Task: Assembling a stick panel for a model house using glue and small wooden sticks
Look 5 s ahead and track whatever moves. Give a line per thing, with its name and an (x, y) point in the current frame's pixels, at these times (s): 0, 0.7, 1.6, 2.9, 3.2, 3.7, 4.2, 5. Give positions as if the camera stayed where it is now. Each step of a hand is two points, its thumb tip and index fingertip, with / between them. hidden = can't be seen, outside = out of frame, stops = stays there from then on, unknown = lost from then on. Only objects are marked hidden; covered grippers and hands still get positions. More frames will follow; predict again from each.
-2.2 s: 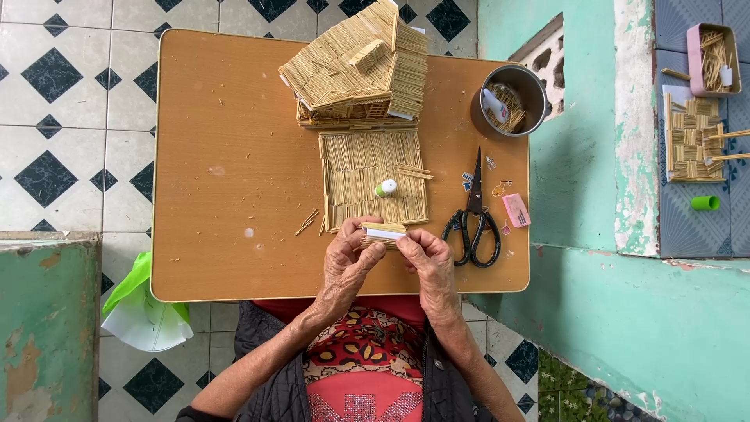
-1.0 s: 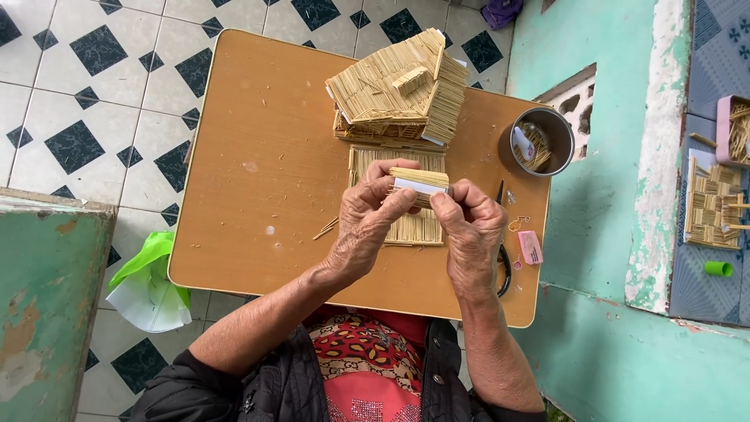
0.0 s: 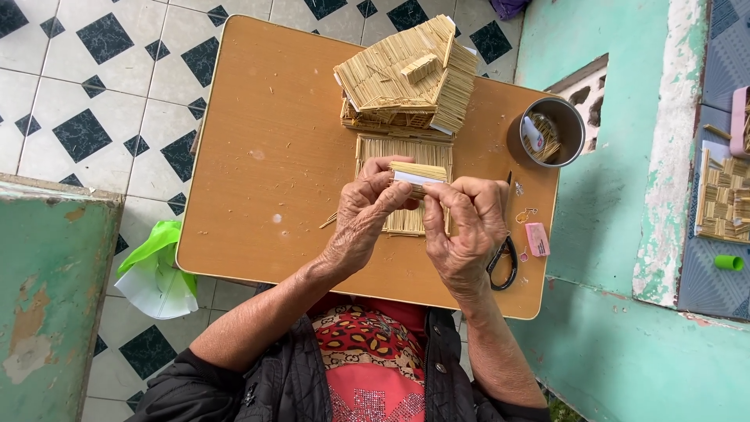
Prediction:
small paper tube covered with wooden sticks: (418, 178) (403, 183) (392, 178) (387, 179) stops
left hand: (407, 181)/(419, 180) (390, 178)/(403, 178) (380, 174)/(391, 178) (376, 173)/(383, 180) stops
right hand: (428, 190)/(425, 185) (474, 185)/(472, 178) (459, 190)/(462, 190) (459, 188)/(458, 189) (466, 184)/(465, 187) (462, 185)/(464, 186) (464, 179)/(465, 185) (464, 186)/(463, 187)

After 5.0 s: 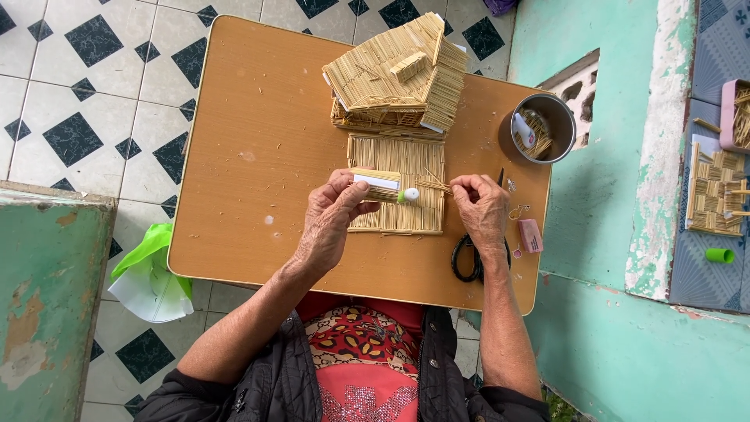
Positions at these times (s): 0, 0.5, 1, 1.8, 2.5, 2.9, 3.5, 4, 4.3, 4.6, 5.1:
small paper tube covered with wooden sticks: (375, 185) (375, 186) (374, 187) (374, 188) (373, 189) (375, 189) (387, 194) (392, 198) (392, 199) (389, 199) (374, 193)
thin wooden stick: hidden hidden hidden (443, 181) (453, 169) (466, 168) (472, 194) (447, 201) (437, 204) (447, 204) (445, 189)
left hand: (365, 180)/(373, 187) (364, 182)/(371, 189) (363, 183)/(371, 190) (363, 184)/(371, 191) (363, 184)/(371, 191) (363, 184)/(371, 191) (376, 190)/(386, 193) (384, 200)/(393, 198) (384, 197)/(391, 196) (381, 194)/(388, 198) (365, 191)/(371, 191)
right hand: (455, 186)/(454, 186) (442, 176)/(442, 176) (441, 175)/(444, 181) (448, 165)/(444, 174) (456, 163)/(453, 172) (473, 162)/(468, 170) (480, 193)/(472, 192) (456, 200)/(449, 201) (447, 203)/(441, 204) (456, 201)/(448, 202) (454, 183)/(455, 191)

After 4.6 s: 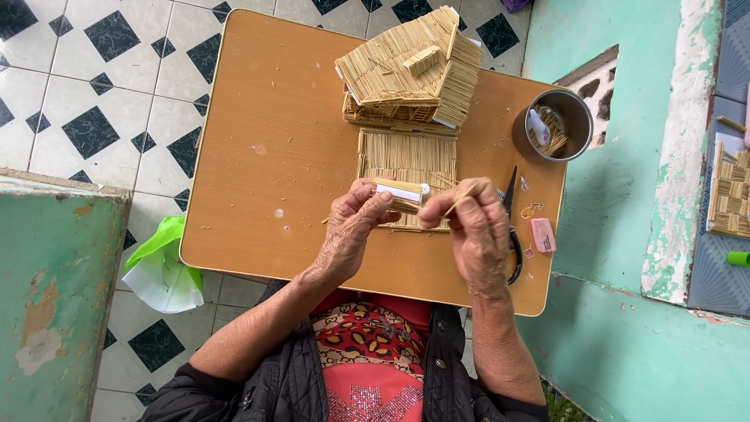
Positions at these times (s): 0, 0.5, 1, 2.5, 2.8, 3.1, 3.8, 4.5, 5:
small paper tube covered with wooden sticks: (398, 196) (383, 189) (386, 193) (388, 198) (390, 200) (393, 203) (397, 207) stops
thin wooden stick: (457, 202) (455, 187) (440, 205) hidden (443, 217) (414, 211) (407, 216) stops
left hand: (390, 191)/(397, 195) (374, 188)/(380, 188) (378, 188)/(383, 193) (377, 200)/(385, 197) (379, 201)/(387, 198) (387, 211)/(389, 204) (394, 216)/(394, 206) stops
right hand: (466, 198)/(459, 200) (465, 181)/(466, 189) (440, 202)/(440, 200) (475, 206)/(474, 208) (443, 214)/(449, 215) (435, 215)/(433, 213) (426, 220)/(427, 217) (430, 222)/(423, 221) (430, 224)/(425, 224)

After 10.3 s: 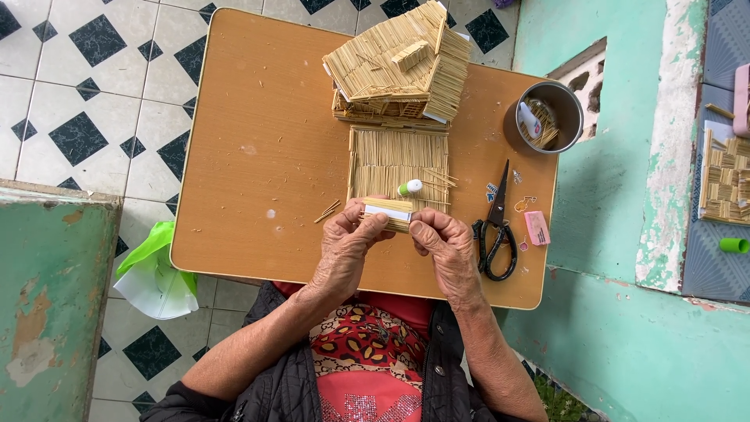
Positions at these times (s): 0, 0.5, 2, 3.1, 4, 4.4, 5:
small paper tube covered with wooden sticks: (387, 215) (391, 211) (400, 211) (399, 216) (399, 219) (402, 221) (398, 225)
left hand: (386, 214)/(385, 214) (392, 213)/(392, 210) (400, 219)/(398, 222) (405, 228)/(398, 226) (399, 225)/(394, 227) (403, 228)/(397, 228) (400, 232)/(396, 233)
right hand: (413, 224)/(412, 228) (401, 224)/(407, 230) (405, 224)/(418, 243) (405, 230)/(414, 239) (401, 231)/(409, 247) (407, 234)/(416, 254) (404, 235)/(411, 254)

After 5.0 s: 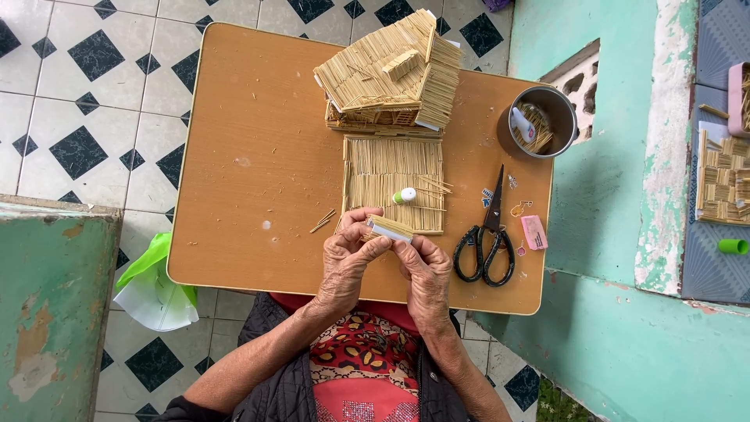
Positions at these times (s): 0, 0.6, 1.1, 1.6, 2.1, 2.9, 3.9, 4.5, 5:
small paper tube covered with wooden sticks: (390, 231) (384, 228) (382, 228) (384, 231) (393, 230) (371, 237) (382, 238) stops
left hand: (392, 238)/(387, 240) (384, 230)/(379, 234) (382, 229)/(374, 233) (389, 233)/(380, 238) (393, 245)/(368, 211) (395, 252)/(386, 221) (363, 229)/(356, 213) (381, 245)/(373, 251) (386, 245)/(380, 245)
right hand: (397, 241)/(404, 259) (400, 241)/(400, 242) (394, 242)/(396, 241) (397, 239)/(398, 243) (411, 234)/(414, 242) (390, 244)/(396, 260) (395, 248)/(396, 250) (383, 255)/(388, 251) (387, 256)/(393, 251)

